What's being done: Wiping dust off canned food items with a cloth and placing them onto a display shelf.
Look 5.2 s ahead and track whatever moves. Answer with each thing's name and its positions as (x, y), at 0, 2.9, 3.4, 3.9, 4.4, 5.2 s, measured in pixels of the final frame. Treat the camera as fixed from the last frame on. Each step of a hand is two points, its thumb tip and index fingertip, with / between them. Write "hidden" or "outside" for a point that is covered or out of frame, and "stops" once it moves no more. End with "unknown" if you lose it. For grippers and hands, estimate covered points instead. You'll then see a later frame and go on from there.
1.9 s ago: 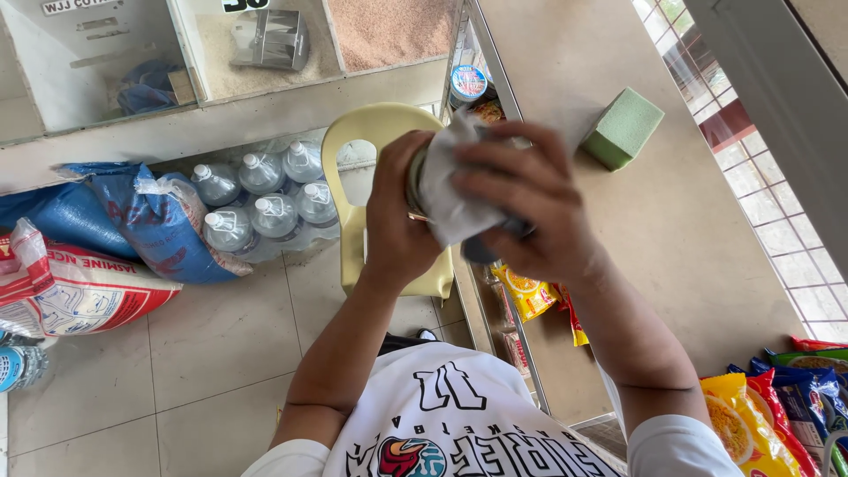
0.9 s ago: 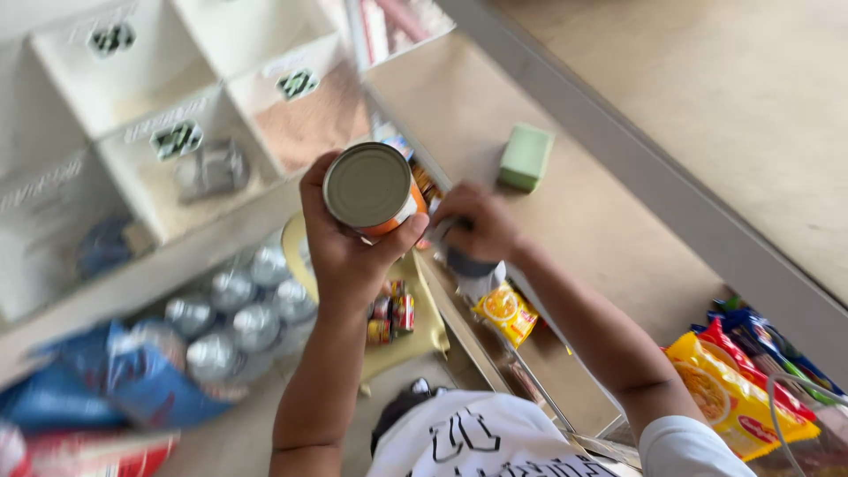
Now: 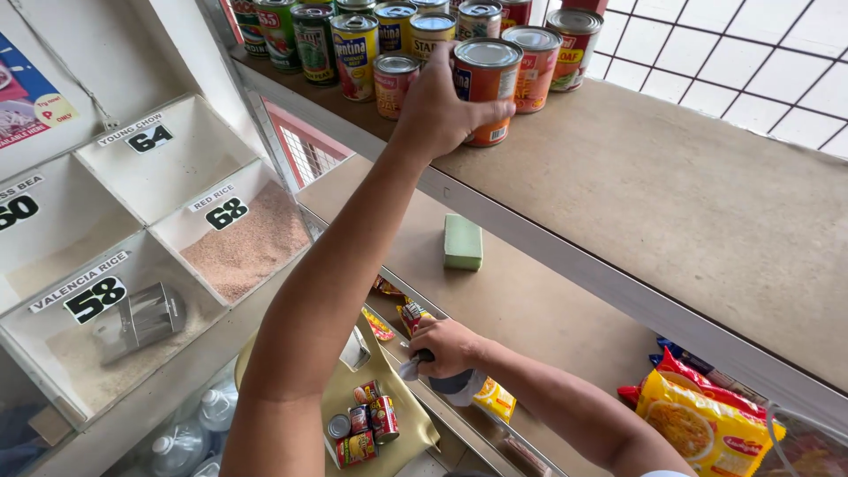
grey and white cloth: (448, 379) hidden hidden hidden (451, 319) (419, 367)
wide red food can: (339, 428) (339, 428) (339, 428) (253, 368) (242, 390) outside
left hand: (509, 106)/(461, 44) outside (319, 407)/(295, 398) (319, 395)/(293, 388) (273, 399)/(288, 374) outside/(277, 430)

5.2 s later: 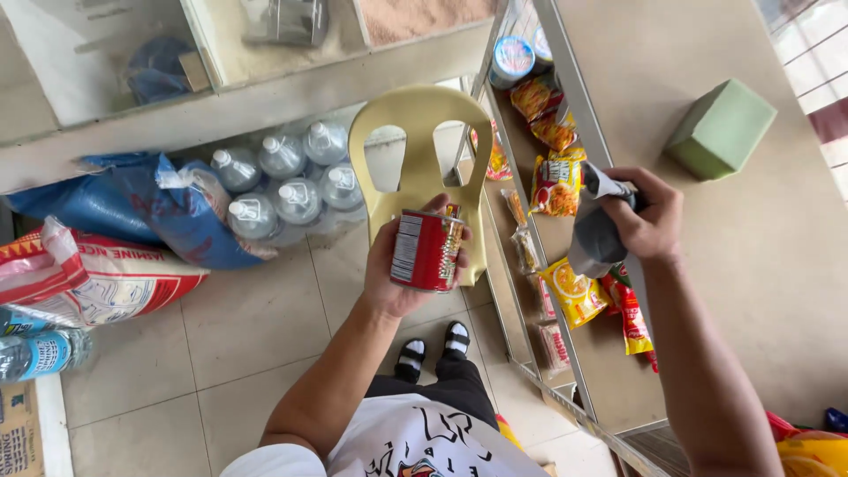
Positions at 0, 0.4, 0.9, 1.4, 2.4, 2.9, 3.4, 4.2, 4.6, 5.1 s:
grey and white cloth: (600, 225) (587, 229) (566, 233) (481, 281) (535, 289) (549, 314) (545, 318) (538, 348) (540, 337) (592, 248)
wide red food can: (425, 250) (420, 230) (435, 235) (444, 233) (466, 229) (461, 255) (483, 255) (465, 266) (472, 268) (484, 276)
left hand: (398, 213)/(448, 195) (387, 207)/(430, 199) (400, 207)/(445, 212) (432, 221)/(465, 222) (443, 259)/(457, 198) (449, 268)/(471, 222) (463, 255)/(495, 231) (446, 267)/(479, 247) stops
right hand: (600, 200)/(600, 178) (586, 200)/(586, 182) (572, 205)/(568, 175) (471, 333)/(459, 261) (517, 293)/(544, 231) (535, 302)/(535, 255) (491, 347)/(534, 234) (499, 348)/(513, 247) (524, 303)/(523, 256) (599, 219)/(619, 173)

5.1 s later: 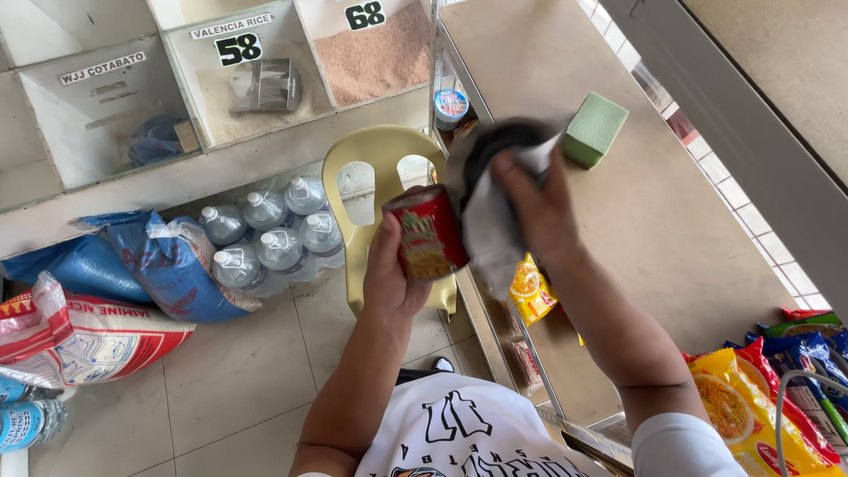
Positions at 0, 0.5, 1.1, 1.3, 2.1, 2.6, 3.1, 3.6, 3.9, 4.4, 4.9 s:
grey and white cloth: (498, 192) (463, 222) (466, 243) (459, 252) (473, 242) (536, 150) (459, 232) (474, 218) (462, 219) (502, 183) (459, 223)
wide red food can: (425, 233) (431, 232) (442, 269) (440, 273) (437, 258) (441, 236) (427, 243) (436, 237) (429, 233) (443, 228) (430, 232)
left hand: (387, 218)/(415, 200) (413, 199)/(440, 190) (433, 229)/(448, 218) (446, 236)/(452, 227) (433, 228)/(450, 221) (400, 206)/(446, 201) (411, 205)/(440, 203) (427, 217)/(436, 199) (422, 208)/(434, 189) (421, 218)/(448, 203) (401, 199)/(437, 194)
right hand: (493, 163)/(509, 135) (453, 201)/(451, 173) (454, 252)/(455, 207) (447, 292)/(442, 211) (463, 227)/(454, 189) (545, 154)/(565, 112) (452, 278)/(448, 176) (467, 215)/(459, 173) (459, 229)/(449, 172) (489, 170)/(502, 122) (450, 287)/(442, 164)

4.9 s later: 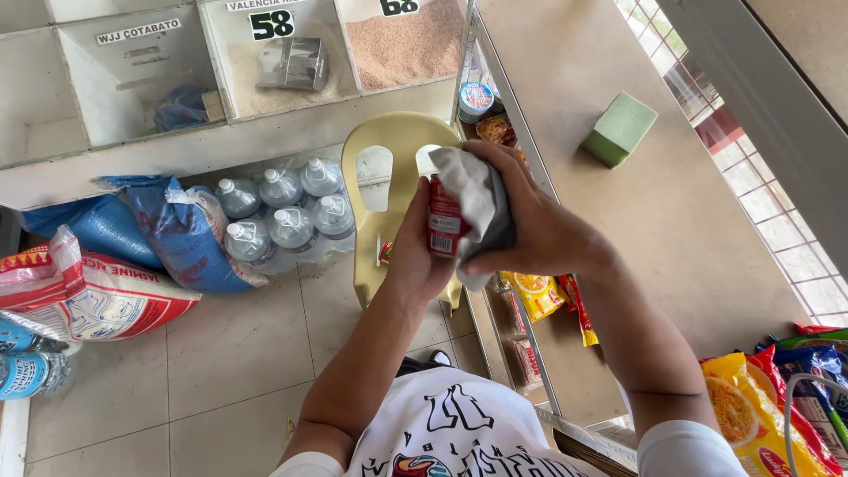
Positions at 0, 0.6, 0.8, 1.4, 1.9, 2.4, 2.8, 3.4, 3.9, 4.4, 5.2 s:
grey and white cloth: (477, 209) (481, 213) (501, 204) (479, 216) (479, 218) (549, 130) (487, 197) (503, 207) (487, 222) (503, 217) (501, 229)
wide red food can: (447, 217) (455, 234) (464, 228) (445, 212) (446, 222) (453, 205) (446, 216) (458, 225) (458, 229) (462, 225) (464, 231)
left hand: (421, 182)/(457, 180) (434, 200)/(466, 194) (467, 224)/(479, 203) (418, 185)/(452, 183) (445, 202)/(461, 191) (415, 175)/(452, 173) (445, 196)/(452, 179) (442, 202)/(455, 191) (449, 208)/(457, 204) (455, 212)/(472, 201) (459, 208)/(477, 202)
right hand: (463, 272)/(466, 149) (461, 275)/(467, 164) (480, 199)/(484, 160) (461, 266)/(456, 148) (464, 259)/(470, 156) (543, 140)/(555, 96) (465, 196)/(477, 133) (485, 200)/(486, 153) (473, 271)/(475, 173) (512, 232)/(499, 176) (486, 271)/(495, 180)

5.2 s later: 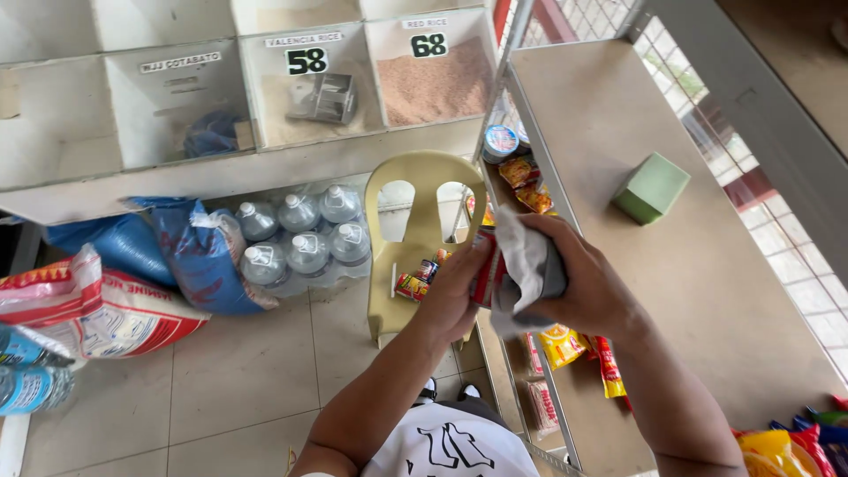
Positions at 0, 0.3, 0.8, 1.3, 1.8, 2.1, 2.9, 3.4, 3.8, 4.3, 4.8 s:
grey and white cloth: (527, 272) (521, 275) (530, 253) (531, 263) (544, 249) (511, 260) (539, 261) (573, 227) (535, 253) (574, 212) (493, 238)
wide red food can: (488, 269) (478, 268) (478, 257) (494, 262) (486, 252) (474, 232) (488, 262) (500, 243) (500, 245) (480, 210) (465, 195)
left hand: (484, 247)/(501, 241) (488, 258)/(496, 245) (485, 249)/(492, 230) (480, 235)/(503, 211) (473, 231)/(495, 224) (488, 235)/(503, 237) (486, 237)/(496, 225) (464, 209)/(493, 212) (463, 211)/(502, 212) (431, 177)/(482, 192) (426, 186)/(479, 190)
right hand: (510, 312)/(522, 223) (508, 312)/(519, 228) (525, 282)/(551, 208) (508, 309)/(539, 214) (520, 290)/(534, 210) (503, 298)/(508, 214) (525, 273)/(531, 208) (574, 212)/(590, 182) (498, 291)/(529, 192) (566, 209)/(600, 174) (490, 259)/(493, 230)

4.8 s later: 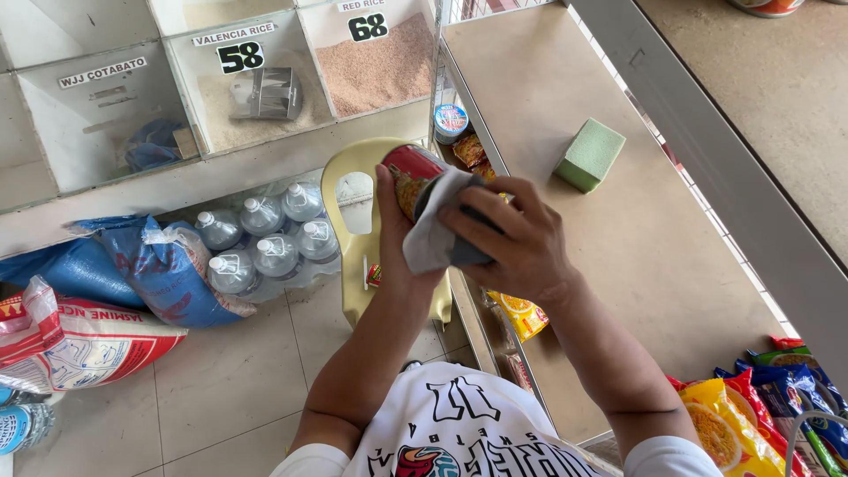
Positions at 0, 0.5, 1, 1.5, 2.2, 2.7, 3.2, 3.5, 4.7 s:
grey and white cloth: (445, 225) (460, 214) (443, 241) (475, 206) (457, 236) (502, 197) (547, 194) (484, 233) (520, 239)
wide red food can: (417, 183) (427, 177) (435, 175) (445, 170) (445, 180) (443, 194) (451, 202) (452, 231) (467, 220)
left hand: (375, 178)/(431, 176) (379, 163)/(436, 159) (390, 153)/(456, 171) (402, 157)/(472, 159) (406, 172)/(453, 174) (406, 180)/(442, 174) (437, 197)/(447, 188) (499, 246)/(469, 184) (503, 235)/(470, 173)
right hand: (445, 247)/(445, 217) (466, 236)/(463, 194) (454, 260)/(442, 225) (480, 222)/(478, 184) (461, 237)/(461, 219) (485, 203)/(512, 180) (546, 210)/(552, 155) (492, 231)/(466, 184) (530, 221)/(507, 205)

